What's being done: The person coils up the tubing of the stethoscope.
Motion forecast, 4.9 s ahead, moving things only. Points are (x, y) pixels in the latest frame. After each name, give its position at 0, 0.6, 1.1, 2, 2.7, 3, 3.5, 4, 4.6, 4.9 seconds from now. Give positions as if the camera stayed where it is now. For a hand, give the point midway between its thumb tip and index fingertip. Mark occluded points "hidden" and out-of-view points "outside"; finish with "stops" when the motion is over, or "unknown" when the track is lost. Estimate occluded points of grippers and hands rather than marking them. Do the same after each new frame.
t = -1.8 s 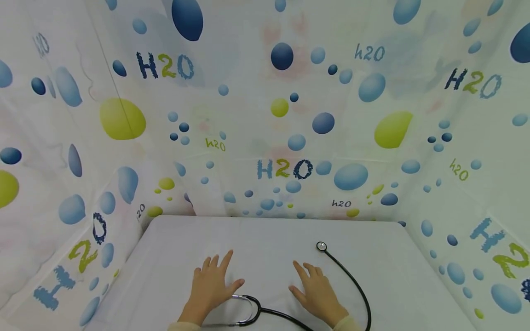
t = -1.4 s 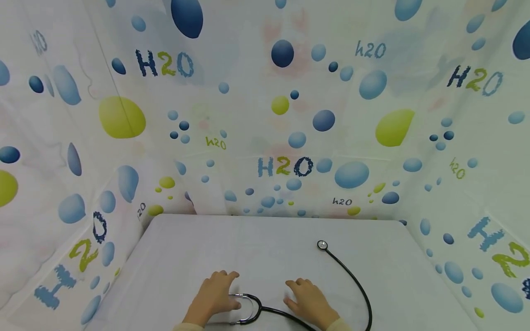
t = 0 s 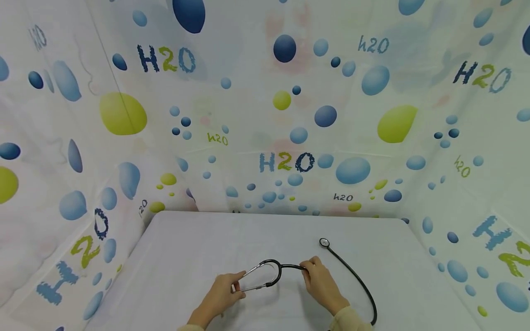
black and silver stethoscope: (287, 266) (285, 268) (281, 263) (265, 284) (280, 291) (279, 285) (283, 282) (284, 280) (287, 277) (283, 273)
left hand: (240, 285) (242, 282) (235, 276) (251, 284) (256, 286) (258, 284) (262, 280) (264, 281) (267, 281) (263, 279)
right hand: (295, 269) (292, 274) (291, 278) (260, 293) (252, 284) (254, 274) (259, 271) (264, 265) (269, 261) (272, 255)

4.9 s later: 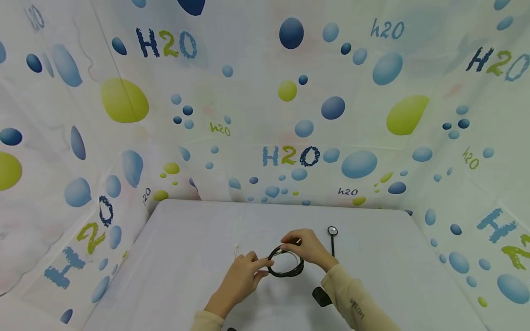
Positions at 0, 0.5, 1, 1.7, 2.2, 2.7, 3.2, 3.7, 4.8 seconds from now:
black and silver stethoscope: (285, 263) (279, 255) (281, 254) (274, 242) (272, 240) (273, 240) (272, 240) (274, 240) (280, 242)
left hand: (265, 269) (257, 264) (259, 264) (252, 253) (252, 251) (252, 251) (251, 250) (254, 252) (259, 256)
right hand: (275, 245) (289, 241) (294, 242) (291, 247) (281, 258) (280, 258) (287, 256) (288, 255) (308, 233)

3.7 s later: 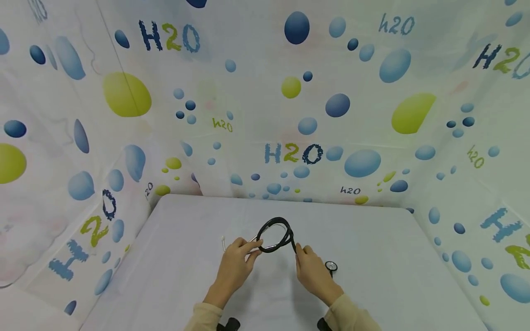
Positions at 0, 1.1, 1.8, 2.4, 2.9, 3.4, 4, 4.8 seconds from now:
black and silver stethoscope: (276, 236) (281, 238) (284, 240) (275, 235) (277, 241) (287, 256) (293, 264) (295, 265)
left hand: (256, 247) (260, 252) (263, 252) (256, 245) (259, 254) (268, 263) (271, 268) (275, 271)
right hand: (289, 251) (309, 230) (306, 233) (279, 266) (267, 260) (272, 248) (274, 252) (281, 242)

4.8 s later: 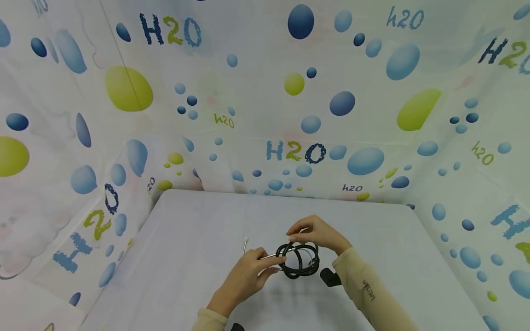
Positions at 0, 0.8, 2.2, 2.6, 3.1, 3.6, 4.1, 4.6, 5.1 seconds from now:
black and silver stethoscope: (296, 260) (286, 244) (276, 246) (289, 252) (294, 260) (292, 255) (286, 250) stops
left hand: (276, 266) (265, 251) (263, 254) (269, 259) (273, 263) (271, 259) stops
right hand: (282, 238) (288, 249) (269, 249) (286, 222) (293, 227) (296, 221) (298, 225) (287, 236) (284, 242)

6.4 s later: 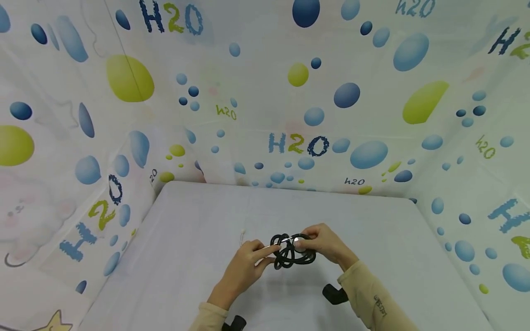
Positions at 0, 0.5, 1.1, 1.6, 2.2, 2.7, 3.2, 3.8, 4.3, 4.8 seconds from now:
left hand: (271, 255) (269, 253) (267, 252) (266, 251) (265, 247) (265, 247) (265, 249) (264, 249) (262, 249) (260, 250)
right hand: (290, 245) (288, 242) (288, 240) (287, 241) (290, 235) (291, 233) (289, 239) (291, 232) (292, 242) (292, 242)

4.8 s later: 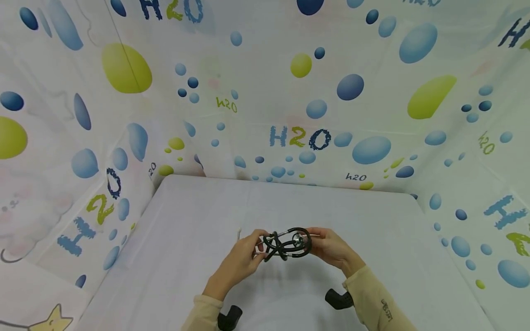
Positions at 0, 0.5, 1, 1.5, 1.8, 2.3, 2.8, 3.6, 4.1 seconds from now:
black and silver stethoscope: (287, 244) (288, 245) (285, 246) (285, 245) (284, 244) (283, 252) (284, 255) (287, 260) (288, 263)
left hand: (262, 245) (261, 245) (265, 249) (264, 247) (263, 246) (265, 253) (267, 253) (272, 261) (273, 262)
right hand: (294, 237) (293, 230) (289, 232) (287, 231) (287, 229) (287, 239) (287, 243) (288, 248) (289, 249)

